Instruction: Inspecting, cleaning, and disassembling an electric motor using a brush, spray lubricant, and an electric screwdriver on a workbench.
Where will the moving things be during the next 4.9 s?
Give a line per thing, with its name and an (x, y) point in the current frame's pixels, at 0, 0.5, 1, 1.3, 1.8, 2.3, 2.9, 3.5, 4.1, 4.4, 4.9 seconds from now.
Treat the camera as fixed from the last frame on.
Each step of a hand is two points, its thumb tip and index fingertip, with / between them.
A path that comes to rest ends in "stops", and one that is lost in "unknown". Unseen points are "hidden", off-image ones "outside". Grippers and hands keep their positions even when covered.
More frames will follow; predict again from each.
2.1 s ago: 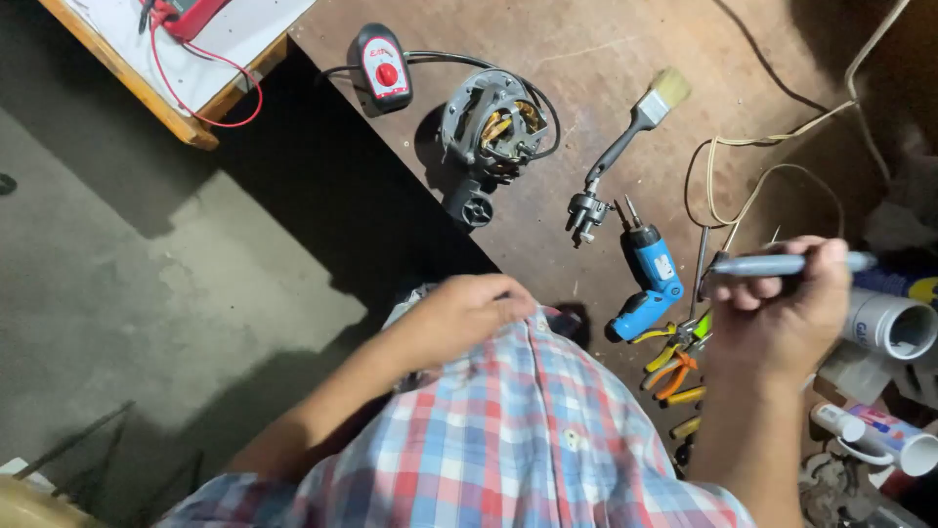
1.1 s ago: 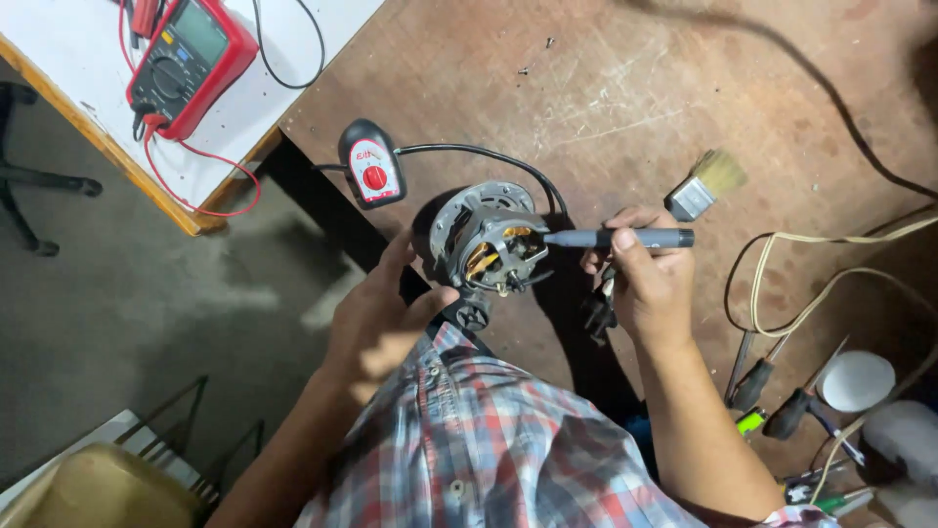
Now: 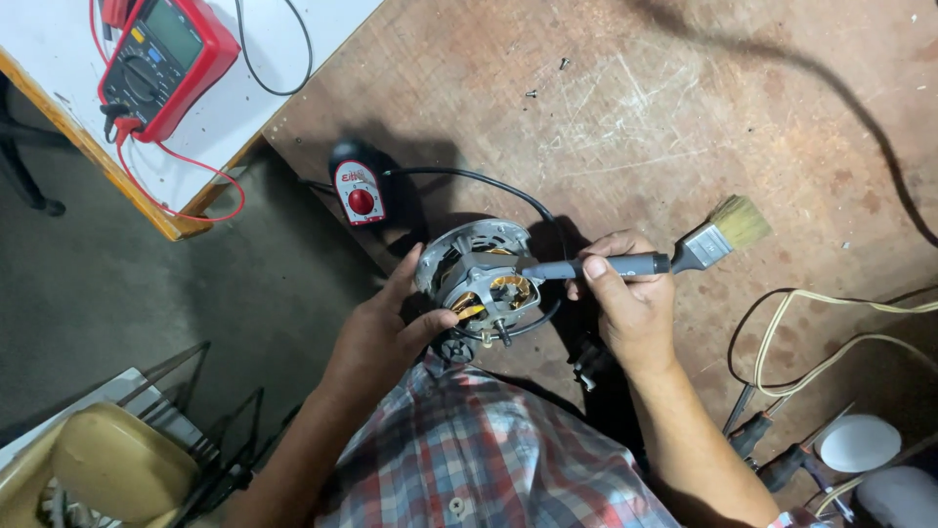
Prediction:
gray marker pen: (595, 267) (602, 262) (594, 263) (615, 283) (608, 285) (615, 300) (617, 291) (549, 298) (544, 296) (554, 290) (551, 292)
electric fan motor: (481, 277) (479, 277) (485, 276) (488, 286) (507, 308) (510, 311) (506, 309) (489, 301) stops
left hand: (456, 310)/(418, 245) (456, 315)/(417, 244) (458, 255)/(466, 227) (448, 263)/(460, 236) (485, 316)/(486, 279) (489, 324)/(492, 283) (477, 304)/(479, 272) (461, 291)/(460, 270) stops
right hand: (591, 255)/(591, 252) (594, 252)/(595, 250) (586, 252)/(585, 251) (613, 274)/(609, 268) (599, 277)/(598, 270) (610, 292)/(612, 286) (607, 281)/(610, 279) (529, 301)/(540, 279) (525, 297)/(532, 277) (536, 294)/(545, 274) (535, 293)/(544, 272)

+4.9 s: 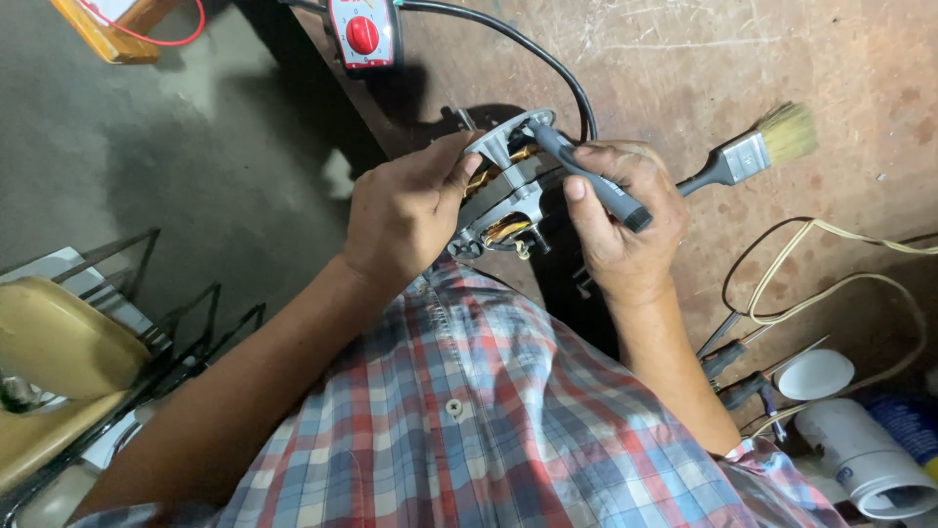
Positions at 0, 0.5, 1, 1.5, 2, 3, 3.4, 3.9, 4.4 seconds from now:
gray marker pen: (588, 176) (589, 175) (641, 180) (636, 177) (630, 163) (651, 177) (652, 180) (650, 178) (681, 195)
electric fan motor: (504, 182) (505, 184) (515, 189) (514, 190) (516, 187) (512, 184) (512, 184) (513, 183) (510, 143)
left hand: (483, 161)/(478, 136) (482, 163)/(480, 138) (476, 171)/(482, 146) (466, 165)/(479, 143) (470, 166)/(484, 141) (468, 162)/(480, 136) (464, 161)/(476, 138) (465, 160)/(476, 135) (458, 98)/(467, 104)
right hand: (570, 175)/(583, 152) (571, 170)/(584, 151) (638, 162)/(637, 153) (628, 160)/(624, 154) (628, 145)/(622, 144) (653, 153)/(644, 158) (649, 158)/(643, 160) (644, 156)/(640, 154) (687, 183)/(678, 176)

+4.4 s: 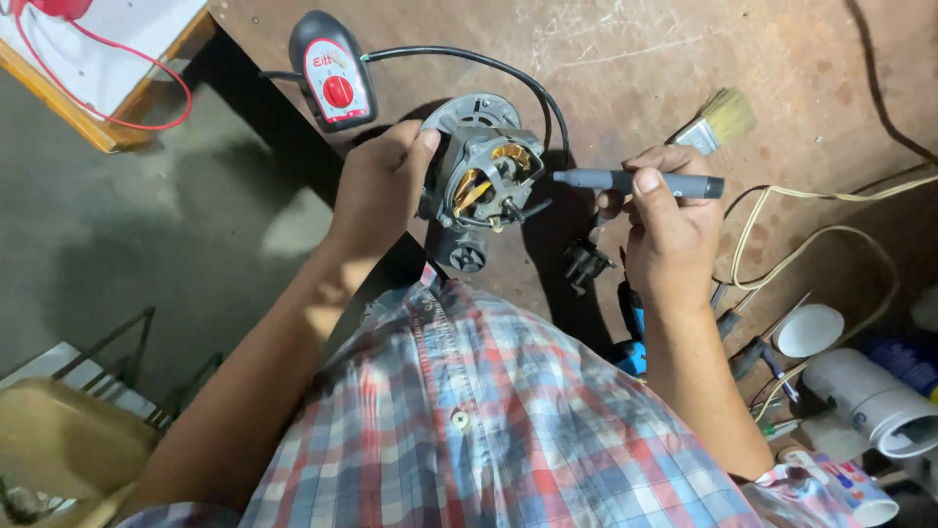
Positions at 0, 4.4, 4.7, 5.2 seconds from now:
left hand: (429, 132)/(438, 137) (418, 356)/(410, 340) (386, 349)/(384, 337) (303, 253)/(313, 242)
right hand: (640, 169)/(632, 167) outside (612, 439)/(617, 401) (504, 347)/(516, 317)

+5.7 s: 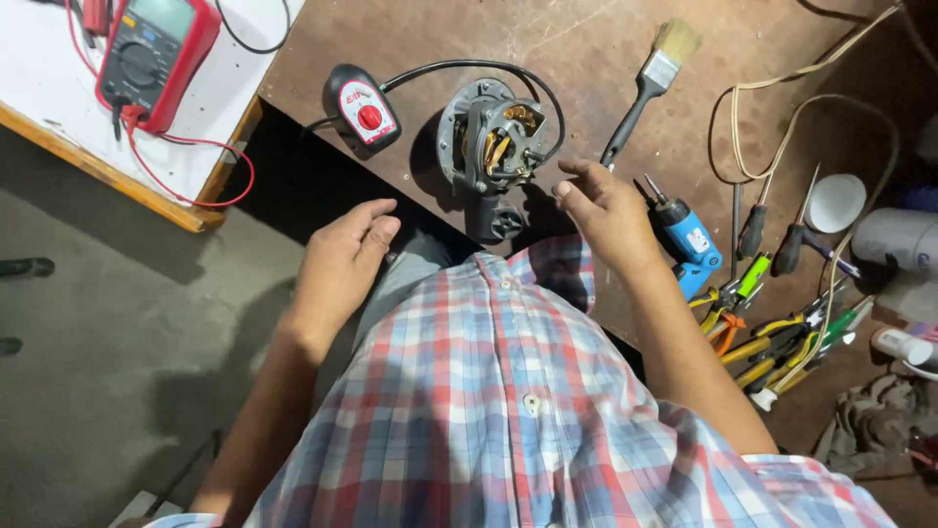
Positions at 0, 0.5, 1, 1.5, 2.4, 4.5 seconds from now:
blue electric screwdriver: (690, 243) (690, 243) (686, 244) (689, 249) (700, 210) (694, 240)
blue and yellow spray lubricant can: (922, 198) hidden hidden hidden hidden outside
left hand: (392, 213)/(391, 199) (432, 169)/(427, 142) (460, 144)/(441, 83) (499, 145)/(448, 86) (503, 136)/(462, 95) unknown
right hand: (558, 188)/(559, 169) (554, 197)/(555, 183) (668, 266)/(714, 264) (666, 270)/(688, 264) (700, 233)/(708, 224) outside

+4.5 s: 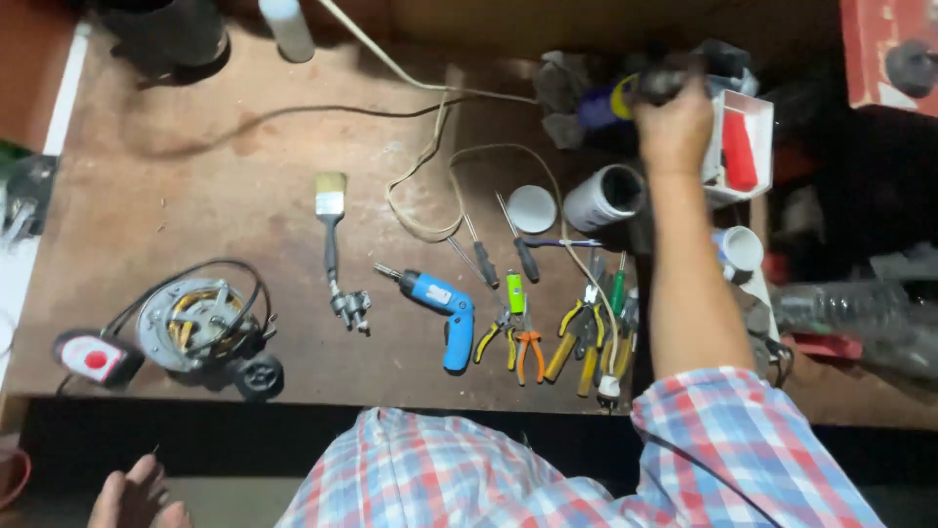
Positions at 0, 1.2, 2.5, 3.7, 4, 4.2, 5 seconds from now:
blue and yellow spray lubricant can: (619, 101) (357, 364) (350, 368) (349, 367) (348, 363) (348, 359) (393, 172)
right hand: (634, 101)/(667, 69) (306, 383)/(293, 324) (304, 378)/(294, 325) (298, 376)/(288, 320) (299, 376)/(288, 319) (301, 374)/(285, 316) (364, 168)/(377, 145)

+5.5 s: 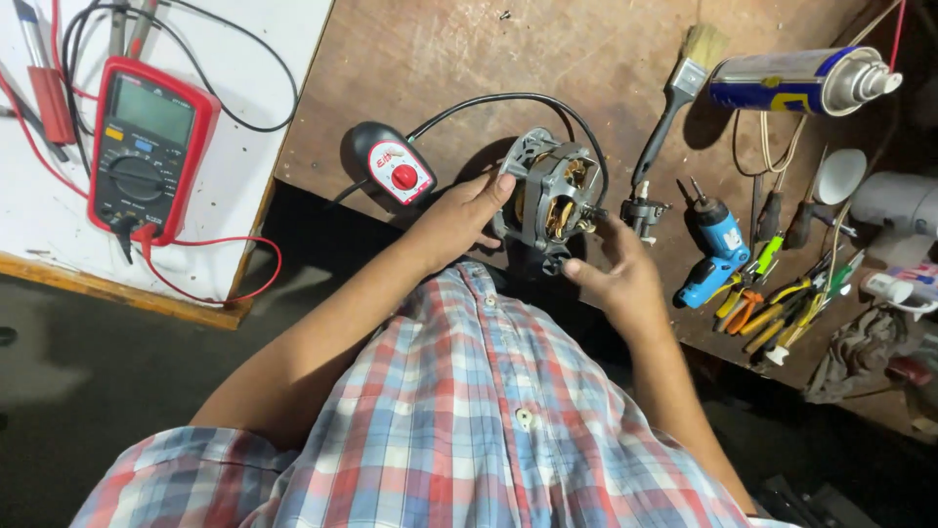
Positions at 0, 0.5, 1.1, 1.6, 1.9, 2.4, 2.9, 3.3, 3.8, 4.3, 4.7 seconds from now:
electric fan motor: (547, 192) (506, 253) (488, 279) (488, 285) (490, 286) (492, 285) (491, 284) (485, 291) (511, 283) (519, 241) (523, 243)
left hand: (518, 175)/(518, 163) (489, 297)/(485, 255) (445, 295)/(467, 286) (469, 264)/(479, 251) (463, 259)/(472, 245) (478, 279)/(485, 263) (495, 273)/(499, 256) (508, 303)/(510, 284) (510, 286)/(511, 266) (496, 271)/(495, 276) (498, 280)/(489, 287)
right hand: (566, 263)/(606, 215) (528, 292)/(550, 220) (542, 279)/(521, 240) (543, 284)/(515, 258) (546, 287)/(517, 262) (542, 285)/(516, 259) (538, 286)/(513, 257) (534, 289)/(509, 264) (555, 281)/(533, 243) (544, 286)/(540, 235) (554, 284)/(546, 236)

